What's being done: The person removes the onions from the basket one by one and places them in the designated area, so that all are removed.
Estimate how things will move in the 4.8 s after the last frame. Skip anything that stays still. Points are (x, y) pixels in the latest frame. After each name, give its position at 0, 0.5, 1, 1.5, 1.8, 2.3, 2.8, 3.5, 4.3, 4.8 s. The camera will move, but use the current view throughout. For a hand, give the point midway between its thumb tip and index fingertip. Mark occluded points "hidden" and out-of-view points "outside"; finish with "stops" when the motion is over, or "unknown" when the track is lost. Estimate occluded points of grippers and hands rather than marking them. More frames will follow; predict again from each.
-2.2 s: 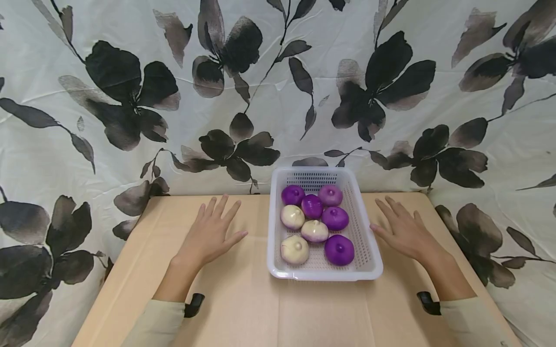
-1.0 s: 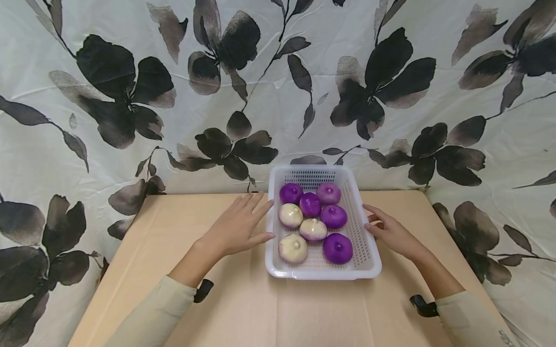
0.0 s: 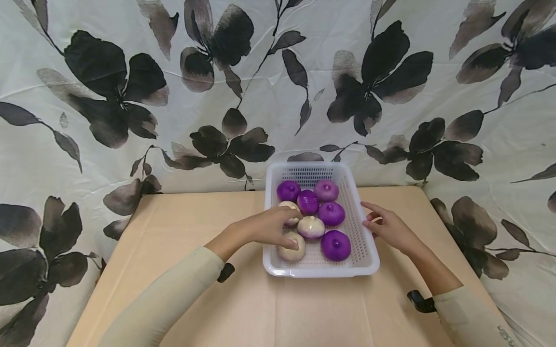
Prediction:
white onion: (292, 248) (292, 247) (292, 247) (292, 248) (293, 247) (294, 242) (296, 230) (282, 212) (250, 196) (246, 196)
left hand: (298, 236) (298, 245) (294, 248) (293, 248) (294, 247) (296, 244) (299, 232) (284, 212) (250, 195) (245, 194)

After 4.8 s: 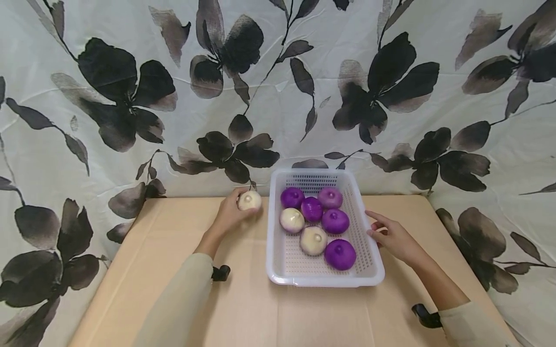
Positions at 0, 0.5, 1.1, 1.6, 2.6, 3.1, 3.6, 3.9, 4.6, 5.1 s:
left hand: (249, 199) (250, 201) (249, 201) (250, 202) (251, 204) (250, 205) (249, 200) (250, 196) (289, 205) (321, 219)

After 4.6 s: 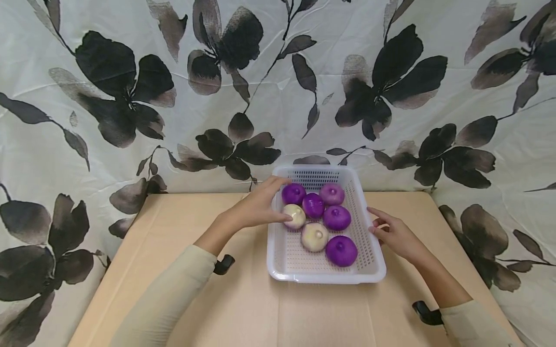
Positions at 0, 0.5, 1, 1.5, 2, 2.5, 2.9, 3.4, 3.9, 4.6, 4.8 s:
white onion with purple base: (314, 237) (314, 237) (314, 237) (316, 238) (316, 237) (317, 238) (319, 237) (323, 230) (320, 224) (286, 205) (271, 200)
left hand: (290, 200) (322, 214) (326, 226) (324, 232) (322, 233) (319, 238) (320, 237) (323, 230) (319, 224) (284, 204) (270, 199)

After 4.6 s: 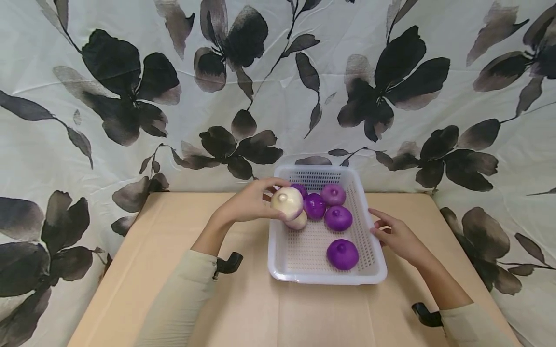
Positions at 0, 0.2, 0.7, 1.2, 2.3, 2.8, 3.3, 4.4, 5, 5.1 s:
white onion with purple base: (288, 203) (273, 198) (240, 194) (223, 198) stops
left hand: (286, 202) (272, 197) (237, 192) (219, 195) (221, 198) (220, 199) (220, 199) (217, 196) (223, 190) (226, 190)

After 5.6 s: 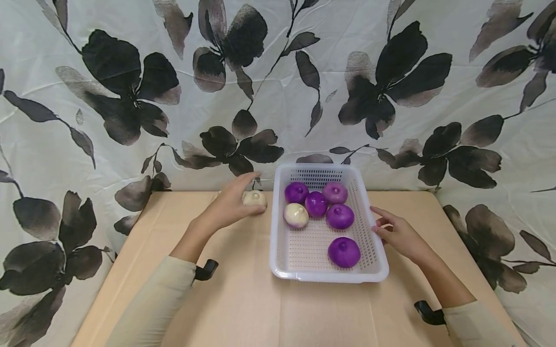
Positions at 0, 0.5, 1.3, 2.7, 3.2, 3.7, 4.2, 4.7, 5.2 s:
large purple onion: (344, 253) (344, 253) (344, 253) (344, 252) (344, 249) (337, 235) (309, 220) (267, 210) (227, 201)
left hand: (261, 190) (306, 201) (346, 229) (346, 251) (347, 247) (340, 234) (310, 217) (265, 209) (224, 199)

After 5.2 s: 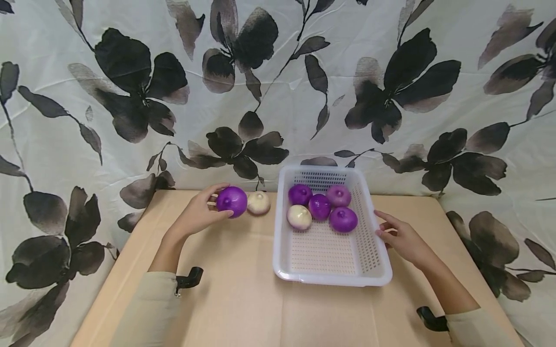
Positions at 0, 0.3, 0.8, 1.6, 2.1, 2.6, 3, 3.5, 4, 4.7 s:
large purple onion: (232, 201) (206, 194) (187, 198) (187, 201) stops
left hand: (229, 199) (202, 192) (180, 193) (181, 198) (180, 197) (181, 198) (183, 198) (182, 197) (184, 187) (218, 170)

